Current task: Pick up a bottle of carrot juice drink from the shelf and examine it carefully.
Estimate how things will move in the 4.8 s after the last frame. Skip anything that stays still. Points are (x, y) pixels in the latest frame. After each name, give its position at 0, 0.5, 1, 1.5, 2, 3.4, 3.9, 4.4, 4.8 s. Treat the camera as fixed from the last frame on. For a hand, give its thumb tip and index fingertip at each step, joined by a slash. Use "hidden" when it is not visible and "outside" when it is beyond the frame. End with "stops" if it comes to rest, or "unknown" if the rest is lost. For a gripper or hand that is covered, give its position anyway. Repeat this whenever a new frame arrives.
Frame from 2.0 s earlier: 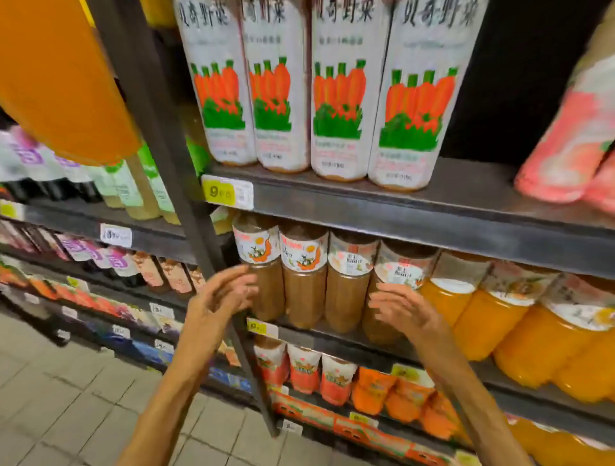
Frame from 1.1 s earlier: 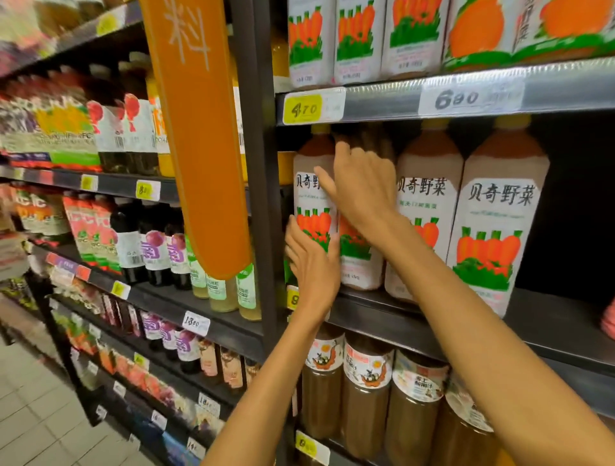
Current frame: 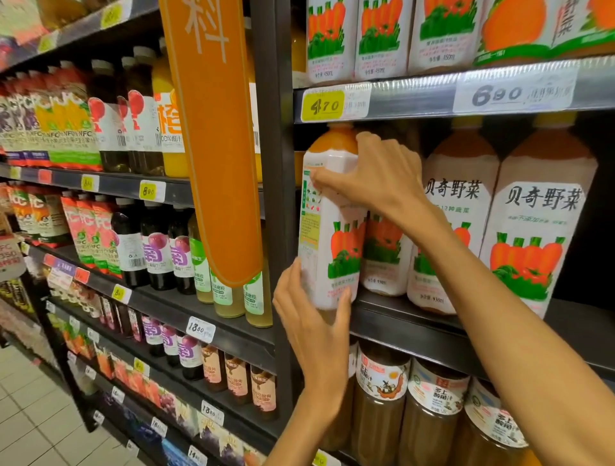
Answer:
carrot juice bottle with yellow cap: (332, 219) (334, 259) (360, 338) (401, 388) (375, 362) (337, 360) (343, 353) (355, 348) (358, 357)
left hand: (346, 289)/(297, 254) (355, 315)/(333, 291) (340, 375)/(382, 363) (329, 414)/(384, 401) (331, 396)/(355, 378) (368, 433)/(356, 386) (352, 415)/(312, 346) (346, 424)/(307, 353) (345, 429)/(324, 373)
right hand: (312, 168)/(354, 157) (323, 188)/(347, 191) (345, 232)/(341, 219) (409, 261)/(395, 279) (379, 242)/(342, 248) (327, 250)/(306, 249) (336, 295)/(340, 257) (383, 344)/(352, 254) (426, 337)/(353, 252)

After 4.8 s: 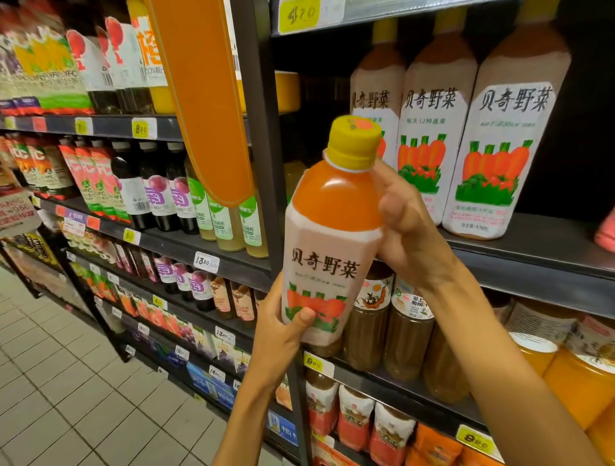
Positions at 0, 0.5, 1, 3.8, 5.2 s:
carrot juice bottle with yellow cap: (329, 245) (337, 242) (345, 249) (313, 270) (342, 242)
left hand: (319, 303)/(309, 277) (323, 284)/(311, 256) (349, 312)/(351, 292) (285, 312)/(322, 282) (368, 327)/(326, 267)
right hand: (364, 192)/(323, 152) (340, 168)/(334, 170) (370, 148)/(328, 143) (303, 142)/(300, 166) (338, 149)/(324, 149)

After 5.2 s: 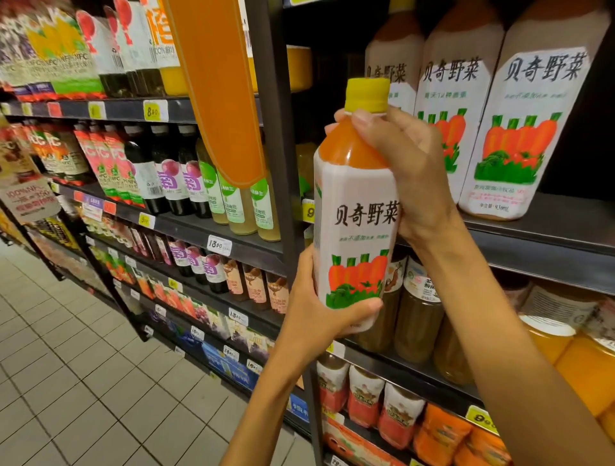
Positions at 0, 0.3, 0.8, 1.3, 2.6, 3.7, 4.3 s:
carrot juice bottle with yellow cap: (356, 221) (346, 230) (349, 222) (340, 208) (318, 117) (325, 96) (325, 100)
carrot juice bottle with yellow cap: (394, 86) (394, 86) (394, 86) (394, 86) (394, 86) (394, 86) (386, 109)
left hand: (381, 306)/(338, 247) (362, 291)/(332, 242) (358, 288)/(340, 259) (312, 237)/(342, 255) (349, 194)/(290, 145) (348, 183)/(310, 152) (379, 179)/(354, 149)
right hand: (352, 123)/(338, 124) (334, 197)/(320, 165) (355, 167)/(345, 124) (321, 154)/(359, 122) (327, 62)/(351, 49) (328, 93)/(353, 52) (365, 42)/(384, 35)

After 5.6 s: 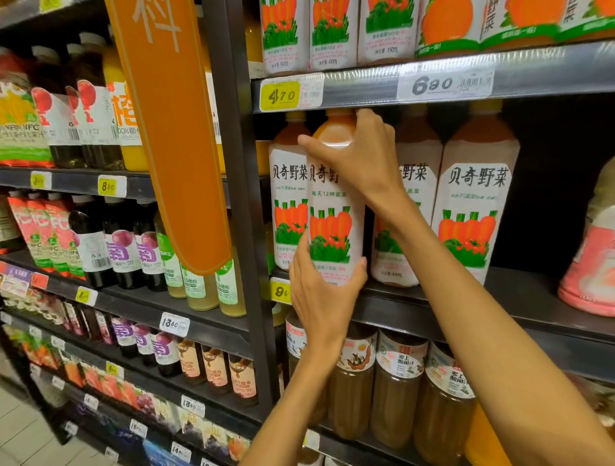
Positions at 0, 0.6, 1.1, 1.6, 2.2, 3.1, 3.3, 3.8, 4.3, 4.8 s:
carrot juice bottle with yellow cap: (337, 202) (334, 282) (335, 309) (342, 308) (353, 339) (340, 336) (344, 347) (339, 323) (341, 336) (344, 327)
left hand: (367, 259)/(308, 229) (333, 329)/(326, 305) (320, 361)/(345, 333) (323, 347)/(355, 355) (324, 355)/(355, 344) (343, 358)/(366, 351) (335, 361)/(359, 337) (300, 342)/(342, 341) (307, 349)/(341, 349) (325, 375)/(352, 356)
right hand: (299, 135)/(341, 134) (328, 204)/(332, 177) (343, 212)/(319, 226) (379, 209)/(347, 224) (358, 242)/(346, 250) (351, 237)/(335, 240) (362, 256)/(329, 242) (352, 240)/(332, 240) (358, 226)/(335, 233) (360, 215)/(330, 228)

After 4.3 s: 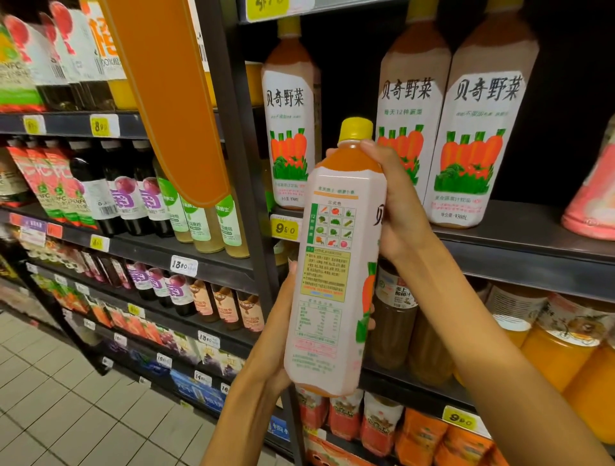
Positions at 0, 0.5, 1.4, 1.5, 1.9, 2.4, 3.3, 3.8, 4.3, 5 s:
carrot juice bottle with yellow cap: (337, 262) (340, 253) (337, 237) (341, 239) (344, 243) (361, 238) (337, 269) (340, 266) (344, 225) (358, 220)
left hand: (304, 272)/(336, 271) (317, 288)/(347, 279) (339, 278)/(333, 256) (327, 272)/(334, 260) (344, 283)/(344, 269) (354, 290)/(353, 269) (299, 256)/(321, 249) (314, 281)/(352, 268) (357, 303)/(334, 247) (343, 297)/(317, 233)
right hand: (353, 148)/(330, 158) (356, 135)/(325, 153) (350, 147)/(325, 154) (358, 143)/(331, 161) (375, 141)/(329, 167) (398, 146)/(356, 145) (332, 183)/(312, 189) (333, 182)/(317, 192) (348, 159)/(339, 166) (429, 193)/(360, 149)

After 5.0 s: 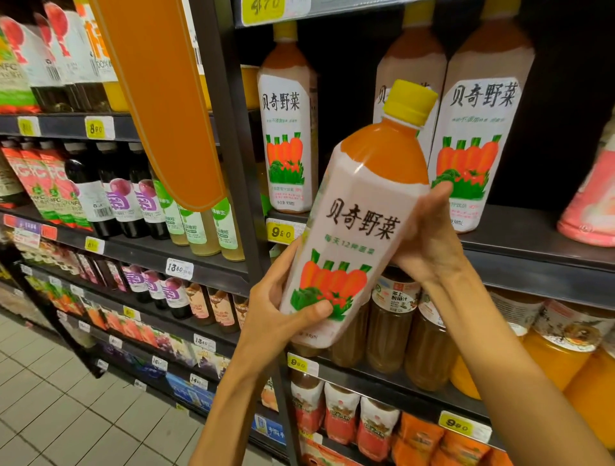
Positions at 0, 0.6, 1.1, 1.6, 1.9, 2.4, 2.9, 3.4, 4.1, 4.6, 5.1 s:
carrot juice bottle with yellow cap: (353, 226) (334, 233) (332, 236) (339, 238) (342, 244) (338, 246) (343, 211) (334, 147) (328, 135) (333, 128) (339, 126)
left hand: (338, 304)/(312, 238) (291, 275)/(328, 263) (334, 274)/(337, 262) (300, 252)/(339, 243) (317, 271)/(349, 262) (298, 249)/(351, 223) (345, 254)/(341, 231) (324, 189)/(311, 172) (316, 173)/(309, 157) (324, 169)/(309, 153) (328, 178)/(309, 153)
right hand: (422, 202)/(356, 154) (340, 163)/(339, 145) (338, 163)/(335, 140) (344, 138)/(329, 145) (341, 137)/(325, 154) (334, 159)/(314, 176) (337, 132)/(328, 143) (333, 70)/(331, 99) (331, 68)/(344, 70) (334, 100)/(371, 63) (352, 139)/(366, 103)

